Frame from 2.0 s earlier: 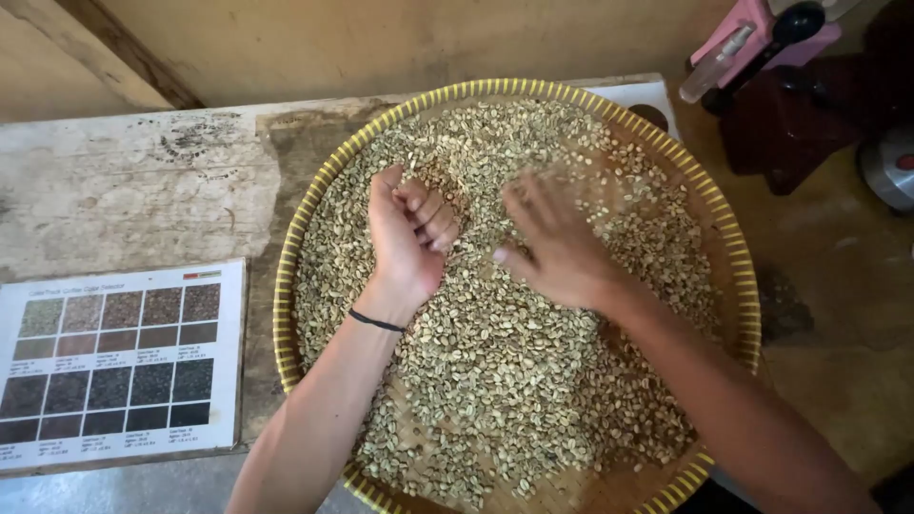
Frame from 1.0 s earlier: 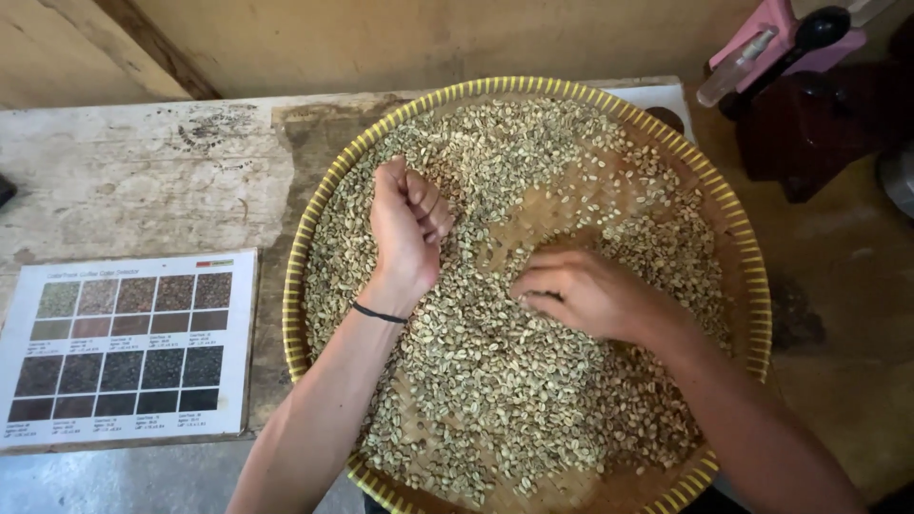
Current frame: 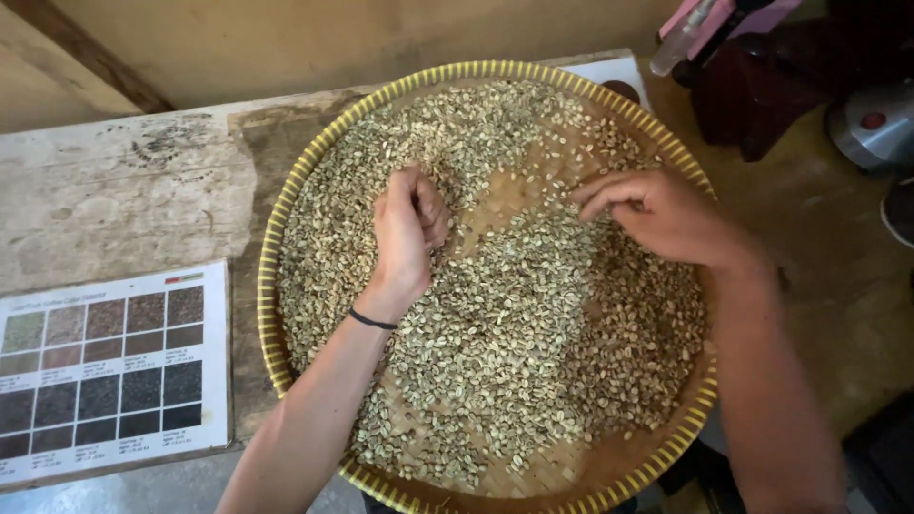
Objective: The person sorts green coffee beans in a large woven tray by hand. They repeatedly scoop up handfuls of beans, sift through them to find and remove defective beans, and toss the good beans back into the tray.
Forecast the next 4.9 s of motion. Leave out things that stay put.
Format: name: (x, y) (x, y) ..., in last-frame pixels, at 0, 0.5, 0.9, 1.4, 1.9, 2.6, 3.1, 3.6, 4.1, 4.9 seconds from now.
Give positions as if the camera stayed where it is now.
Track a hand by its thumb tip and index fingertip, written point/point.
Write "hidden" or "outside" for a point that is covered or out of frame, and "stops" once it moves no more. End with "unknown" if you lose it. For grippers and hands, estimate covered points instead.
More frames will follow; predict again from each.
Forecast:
small handful of dark defective beans: hidden hidden hidden hidden hidden hidden hidden (481, 258) (461, 244) (461, 243)
left hand: (412, 173)/(421, 211) (496, 265)/(497, 264) (490, 252)/(487, 248) (462, 206)/(458, 204) (452, 207)/(450, 207) (485, 234)/(482, 230) (504, 227)/(507, 239) (471, 201)/(524, 226) (448, 188)/(504, 196) (451, 187)/(503, 199)
right hand: (613, 209)/(578, 213) (635, 247)/(632, 198) (560, 280)/(586, 213) (422, 369)/(416, 279) (428, 363)/(413, 299) (572, 262)/(570, 258) (569, 278)/(574, 273) (499, 257)/(507, 248) (530, 281)/(532, 283) (511, 299)/(510, 292)

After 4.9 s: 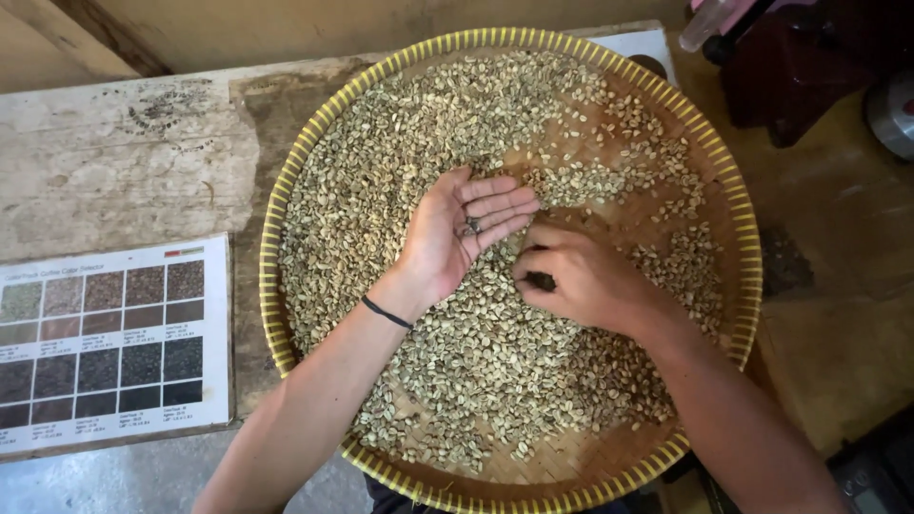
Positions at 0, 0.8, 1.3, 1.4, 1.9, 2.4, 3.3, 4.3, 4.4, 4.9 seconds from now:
small handful of dark defective beans: (471, 226) (490, 243) (447, 223) hidden hidden hidden hidden hidden hidden hidden
left hand: (463, 166)/(517, 179) (483, 188)/(539, 203) (445, 168)/(449, 195) (419, 157)/(416, 188) (332, 120)/(351, 157) (317, 113)/(333, 148) (360, 128)/(381, 152) (364, 129)/(390, 153) (362, 128)/(389, 153) (394, 134)/(421, 157)
right hand: (521, 285)/(521, 278) (503, 241)/(503, 235) (578, 191)/(571, 166) (590, 175)/(619, 129) (484, 112)/(502, 72) (410, 242)/(396, 213) (467, 166)/(462, 167) (459, 185)/(458, 178) (478, 198)/(476, 189) (518, 174)/(511, 170)

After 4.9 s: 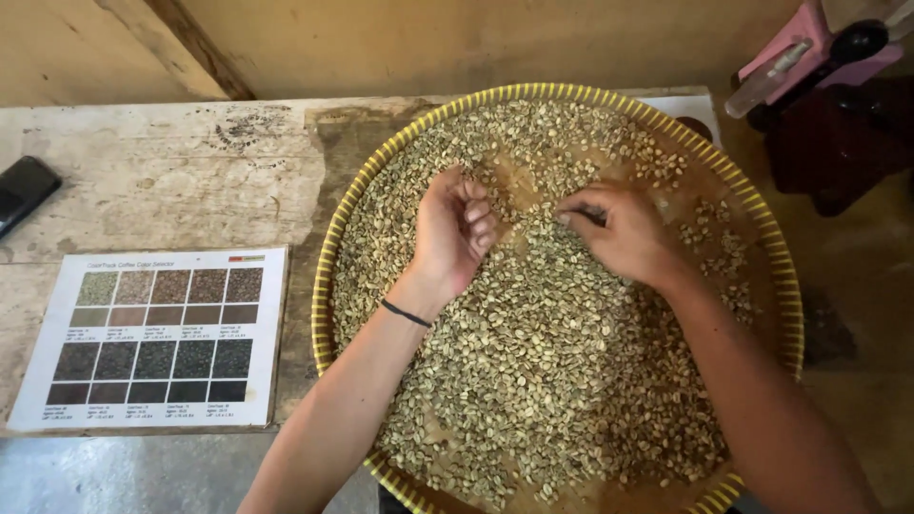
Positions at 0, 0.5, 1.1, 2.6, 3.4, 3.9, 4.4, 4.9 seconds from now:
small handful of dark defective beans: hidden (495, 228) (514, 249) (511, 255) hidden hidden hidden hidden
left hand: (455, 172)/(477, 195) (468, 176)/(525, 183) (484, 192)/(546, 207) (490, 201)/(550, 219) (435, 173)/(443, 206) (427, 172)/(454, 198) (485, 190)/(525, 222) (481, 206)/(506, 224)
right hand: (564, 218)/(558, 214) (566, 225)/(552, 218) (531, 244)/(525, 240) (522, 254)/(524, 251) (535, 160)/(530, 155) (518, 171)/(525, 169) (505, 249)/(509, 241) (585, 182)/(575, 169)

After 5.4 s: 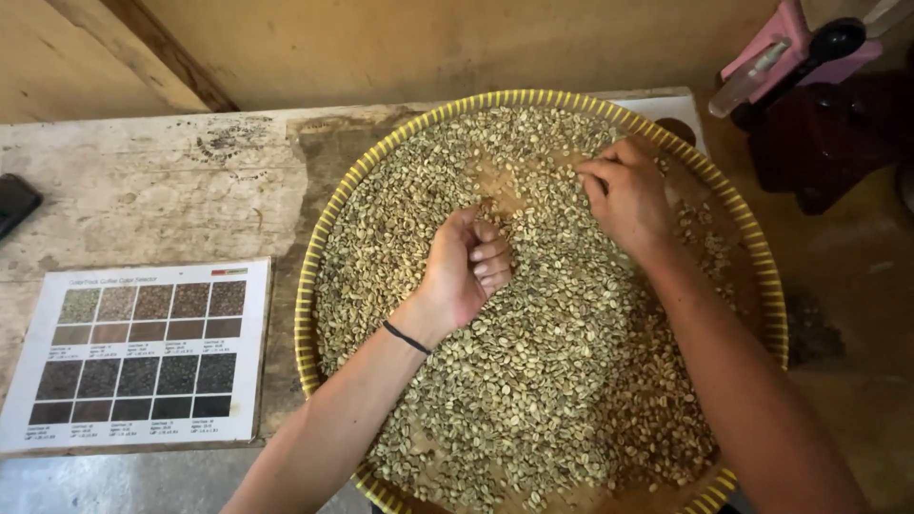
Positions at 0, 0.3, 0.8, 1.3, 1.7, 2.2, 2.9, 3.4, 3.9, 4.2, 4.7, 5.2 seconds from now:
left hand: (471, 211)/(482, 237) (472, 212)/(483, 236) (470, 210)/(483, 236) (467, 210)/(492, 226) (466, 215)/(520, 224) (455, 211)/(498, 215) (400, 197)/(418, 205) (444, 202)/(497, 208) (325, 166)/(349, 209) (328, 167)/(353, 218) (344, 169)/(363, 214) (389, 179)/(398, 219)
right hand: (583, 177)/(582, 170) (586, 186)/(593, 177) (577, 193)/(570, 184) (574, 190)/(573, 185) (502, 260)/(497, 257) (510, 240)/(486, 234) (488, 204)/(483, 201) (486, 232)/(486, 225) (404, 256)/(410, 209) (400, 213)/(390, 181) (506, 224)/(491, 191) (545, 280)/(536, 266)

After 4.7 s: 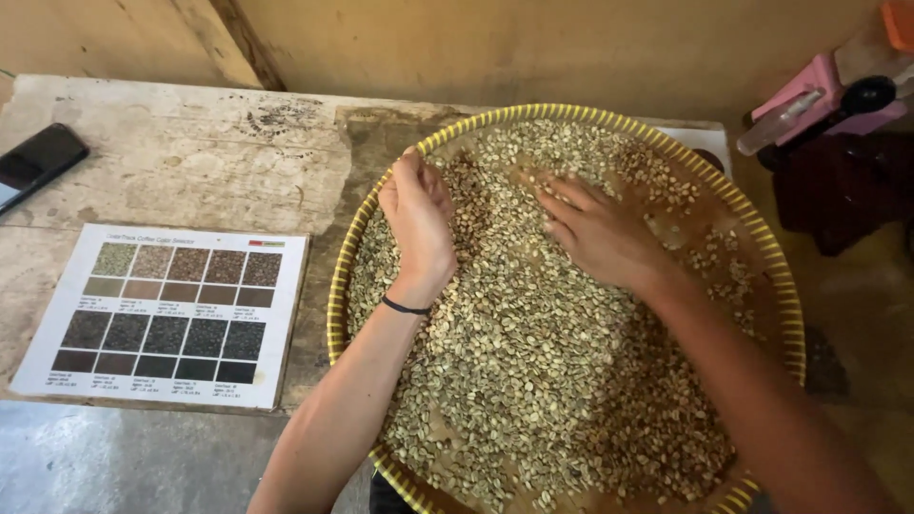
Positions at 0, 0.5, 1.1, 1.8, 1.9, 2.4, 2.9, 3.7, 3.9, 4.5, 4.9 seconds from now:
left hand: (413, 151)/(426, 195) (450, 167)/(455, 205) (482, 181)/(481, 217) (487, 184)/(486, 220) (489, 184)/(488, 221) (503, 191)/(502, 228) (520, 203)/(519, 241) (520, 205)/(523, 241) (529, 208)/(543, 231) (511, 205)/(523, 222) (517, 209)/(519, 235)
right hand: (550, 224)/(537, 193) (581, 282)/(572, 269) (625, 240)/(599, 231) (599, 230)/(587, 226) (602, 238)/(593, 235) (585, 296)/(582, 298) (591, 279)/(588, 281) (585, 292)/(585, 288) (591, 285)/(589, 284) (589, 268)/(592, 261) (575, 280)/(575, 273)

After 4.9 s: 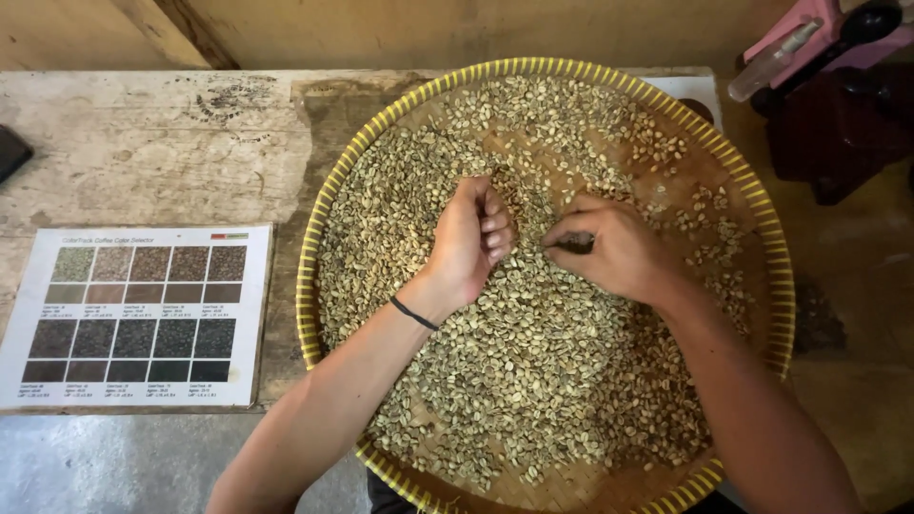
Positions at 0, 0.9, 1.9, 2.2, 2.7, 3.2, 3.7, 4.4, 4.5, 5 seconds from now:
small handful of dark defective beans: (491, 228) (501, 236) hidden hidden (488, 221) (516, 231) (508, 232) hidden hidden hidden
left hand: (484, 181)/(487, 209) (493, 191)/(522, 208) (476, 177)/(477, 204) (477, 178)/(480, 204) (477, 177)/(504, 191) (484, 167)/(558, 194) (519, 183)/(531, 210) (783, 210)/(764, 156) (877, 230)/(830, 157) (871, 216)/outside
right hand: (551, 253)/(552, 245) (546, 244)/(536, 238) (523, 271)/(525, 271) (523, 269)/(524, 265) (531, 243)/(530, 240) (560, 201)/(545, 193) (560, 206)/(556, 199) (705, 178)/(663, 146) (755, 181)/(689, 134) outside

